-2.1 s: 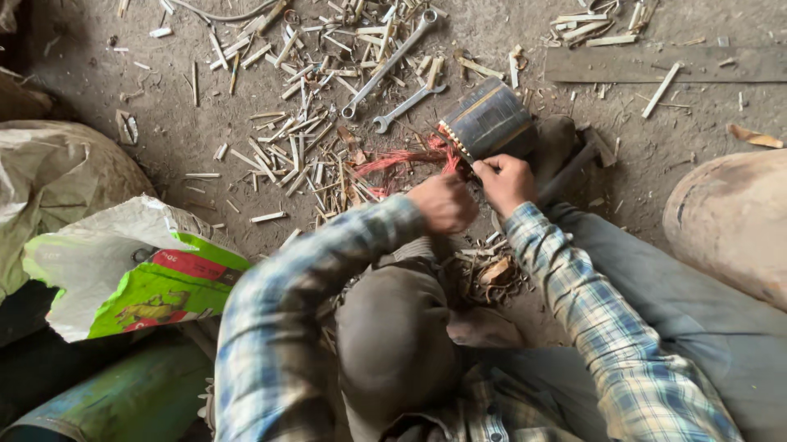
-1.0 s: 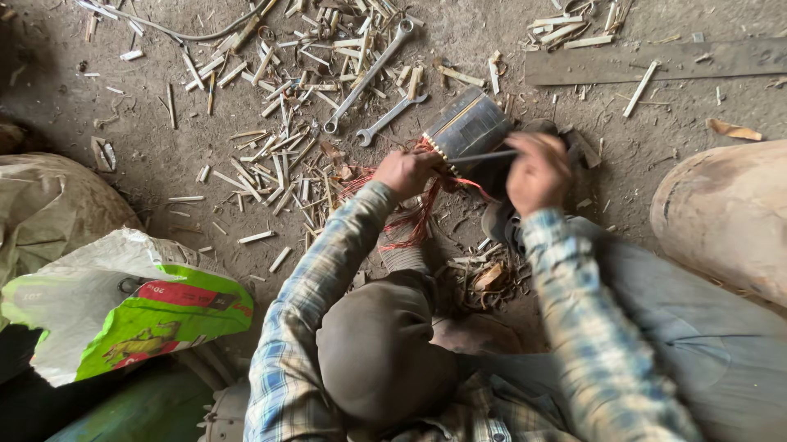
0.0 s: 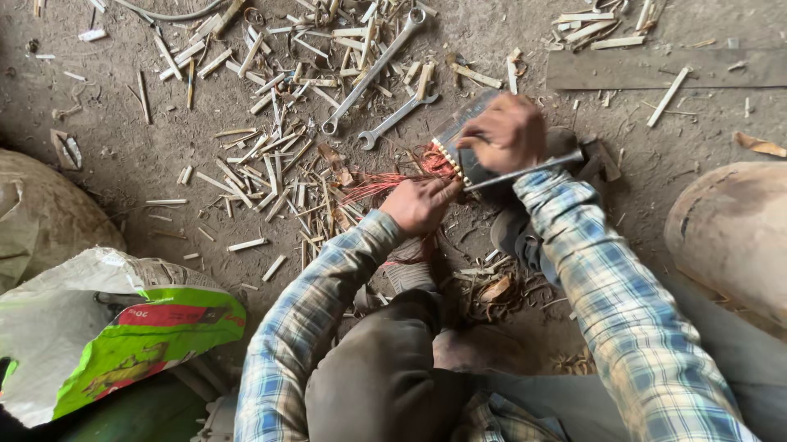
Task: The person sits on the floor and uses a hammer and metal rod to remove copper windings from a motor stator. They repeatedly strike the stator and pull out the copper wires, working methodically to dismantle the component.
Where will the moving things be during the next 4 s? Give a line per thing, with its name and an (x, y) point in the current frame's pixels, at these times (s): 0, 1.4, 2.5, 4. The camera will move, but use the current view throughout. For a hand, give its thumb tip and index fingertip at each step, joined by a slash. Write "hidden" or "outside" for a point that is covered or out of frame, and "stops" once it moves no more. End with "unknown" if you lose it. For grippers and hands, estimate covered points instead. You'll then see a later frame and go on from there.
thin metal rod: (523, 172) (487, 138) (503, 156) (475, 143)
bundle of copper wire: (393, 182) (410, 240) (424, 212) (396, 200)
left hand: (447, 197)/(459, 176) (441, 195)/(429, 187) (440, 203)/(467, 175) (459, 187)/(458, 174)
right hand: (459, 136)/(471, 132) (435, 203)/(438, 204) (491, 161)/(498, 159) (470, 199)/(463, 162)

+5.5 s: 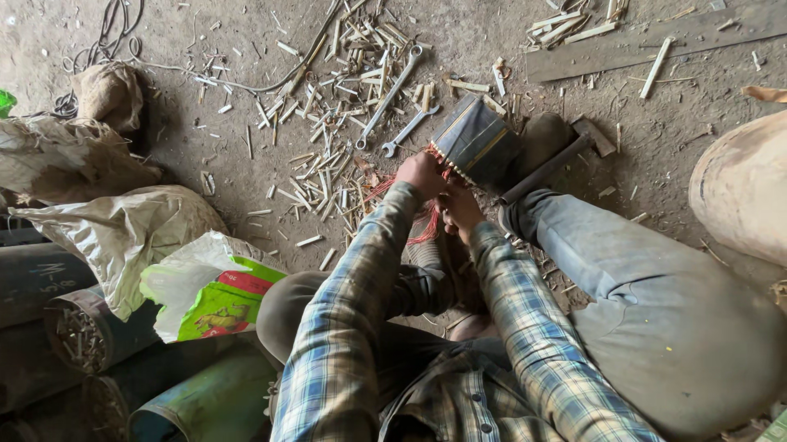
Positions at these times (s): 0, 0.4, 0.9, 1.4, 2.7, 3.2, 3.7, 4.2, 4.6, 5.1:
hammer with dark handle: (562, 157) (562, 157) (562, 157) (562, 157) (562, 157) (562, 154) (575, 164) (632, 172) (540, 166) (449, 210)
thin metal rod: (459, 135) (455, 130) hidden hidden (468, 162) (431, 162) hidden hidden hidden hidden
bundle of copper wire: (421, 203) (420, 201) (403, 180) (398, 177) (396, 201) (383, 190) (382, 194) (378, 202) (383, 189) (382, 185)
left hand: (444, 180)/(436, 174) (447, 181)/(440, 176) (455, 177)/(457, 154) (453, 172)/(446, 152) (469, 173)/(466, 182) (442, 173)/(434, 172) (482, 150)/(473, 151) (474, 150)/(453, 172) (471, 164)/(453, 182) (461, 164)/(450, 183)
right hand: (435, 190)/(427, 187) (435, 188)/(431, 189) (447, 166)/(459, 174) (474, 155)/(477, 159) (517, 188)/(521, 186) (511, 158)/(554, 156) (540, 176)/(563, 166) (581, 200)/(621, 172) (522, 196)/(559, 158) (454, 231)/(455, 185)

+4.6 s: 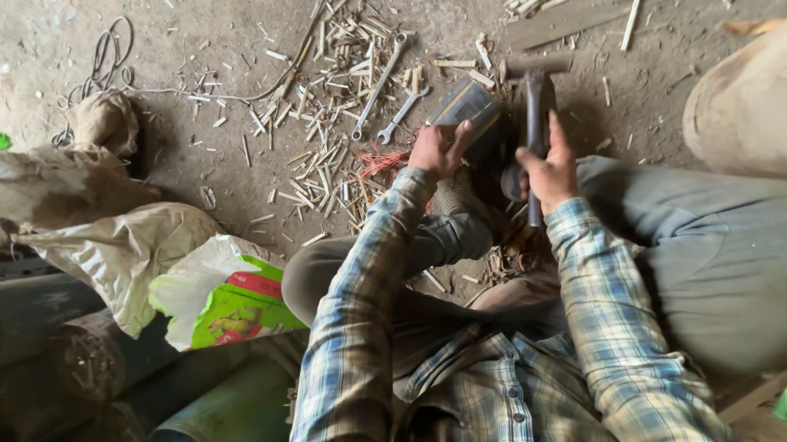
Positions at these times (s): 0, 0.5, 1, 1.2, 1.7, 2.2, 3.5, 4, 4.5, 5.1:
hammer with dark handle: (536, 117) (452, 178) (446, 183) (453, 179) (438, 189) (581, 73) (452, 111) (419, 186) (417, 189) (420, 138)
bundle of copper wire: (385, 162) (381, 163) (377, 166) (380, 165) (379, 173) (385, 172) (433, 163) (424, 151) (428, 148) (404, 169)
left hand: (469, 123)/(453, 149) (459, 127)/(450, 150) (446, 130)/(444, 155) (447, 125)/(449, 144) (438, 128)/(437, 156) (441, 112)/(439, 142) (424, 118)/(425, 141) (405, 132)/(412, 155) (408, 132)/(409, 163) (319, 136)/(339, 163)
right hand: (523, 152)/(553, 110) (460, 200)/(454, 156) (470, 186)/(473, 144) (459, 202)/(453, 159) (442, 204)/(432, 161) (541, 101)/(593, 63) (460, 145)/(464, 93) (430, 209)/(413, 167) (424, 204)/(409, 166) (441, 177)/(424, 130)

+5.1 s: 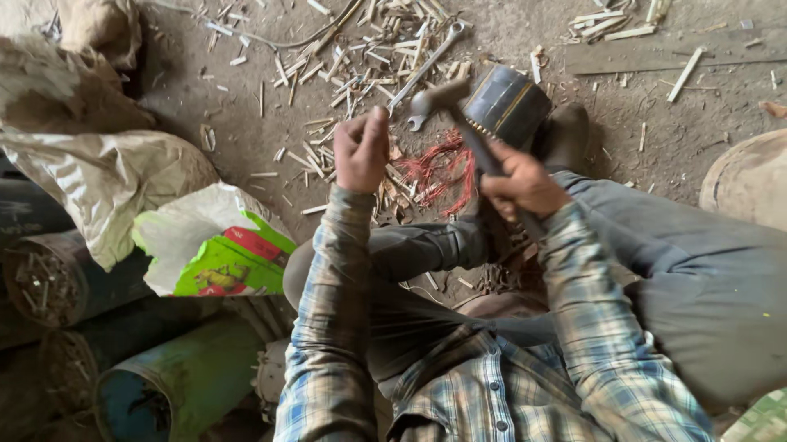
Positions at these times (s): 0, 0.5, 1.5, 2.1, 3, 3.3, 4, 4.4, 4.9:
hammer with dark handle: (473, 141) (601, 152) (562, 183) stops
thin metal rod: (396, 160) (374, 185) (679, 136) (529, 91) (521, 95) (522, 98) (532, 99) (549, 97) (549, 104)
bundle of copper wire: (440, 166) (444, 172) (444, 172) (467, 163) (464, 172) (456, 168) (446, 158) (427, 149) (435, 156)
left hand: (376, 114)/(384, 146) (254, 142)/(290, 179) (475, 74)/(478, 72) (460, 158)/(458, 160) (440, 172)/(436, 172) (432, 165)/(432, 166) (421, 164)/(417, 171) (401, 178)/(405, 173) (412, 165)/(416, 168)
right hand: (485, 185)/(475, 133) (577, 141)/(584, 137) (647, 105)/(653, 52) (565, 113)/(561, 84) (553, 117)/(554, 90) (555, 120)/(555, 94) (561, 120)/(560, 95) (579, 117)/(577, 96) (579, 126)/(581, 106)

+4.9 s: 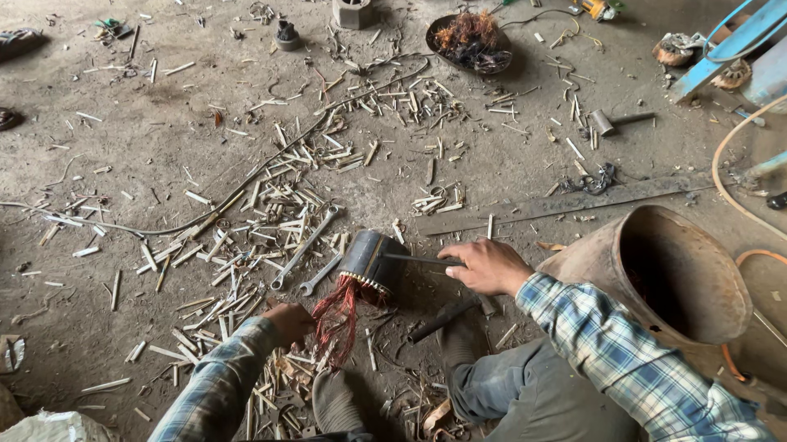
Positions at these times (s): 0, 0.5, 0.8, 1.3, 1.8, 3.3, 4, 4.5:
dark cylindrical motor stator: (374, 263) (374, 263) (374, 263) (374, 263) (374, 263) (387, 274) (393, 287) (393, 287)
thin metal rod: (424, 259) (426, 258) (428, 260) (424, 268) (430, 259) (424, 249) (436, 285) (450, 269)
bundle of copper wire: (334, 316) (328, 315) (330, 315) (325, 317) (324, 317) (310, 288) (327, 301) (326, 295)
left hand: (312, 329)/(316, 331) (307, 332)/(311, 330) (307, 332)/(312, 330) (297, 328)/(304, 328) (296, 330)/(301, 330) (341, 308)/(344, 310) (289, 324)/(278, 335) (286, 315)/(294, 311)
right hand: (450, 272)/(445, 258) (449, 273)/(445, 256) (450, 276)/(446, 259) (449, 280)/(441, 262) (456, 273)/(452, 255) (412, 259)/(413, 261) (425, 294)/(428, 288) (436, 287)/(432, 278)

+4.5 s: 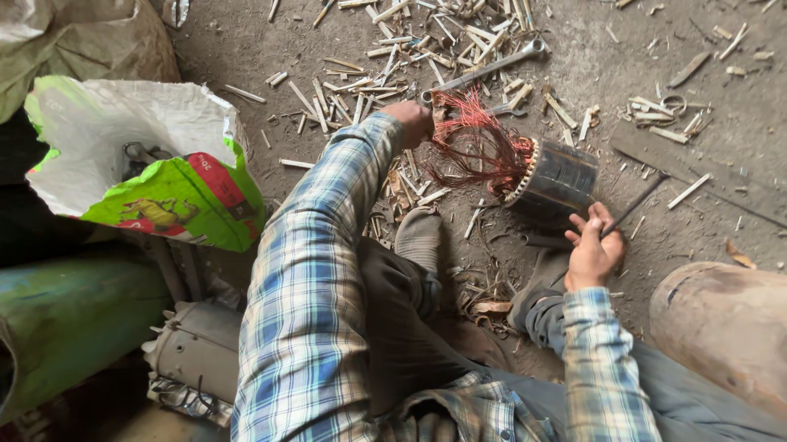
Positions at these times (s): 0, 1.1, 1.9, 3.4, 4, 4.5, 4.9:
dark cylindrical motor stator: (552, 183) (552, 183) (554, 178) (568, 179) (561, 182) (553, 180) (564, 180)
thin metal rod: (631, 207) outside (621, 251) (588, 236) (591, 257) (597, 236) (633, 229)
bundle of copper wire: (473, 141) (483, 140) (504, 134) stops
left hand: (423, 134)/(430, 136) (470, 122)/(468, 106) (573, 154)/(570, 146) (569, 157)/(579, 141) (567, 152)/(575, 135) (557, 149)/(565, 132) (575, 147)/(581, 128)
right hand: (598, 214)/(597, 200) outside (603, 264)/(608, 256) (607, 264)/(609, 259) (607, 291)/(612, 282) (618, 260)/(617, 259) (649, 248)/(648, 249)

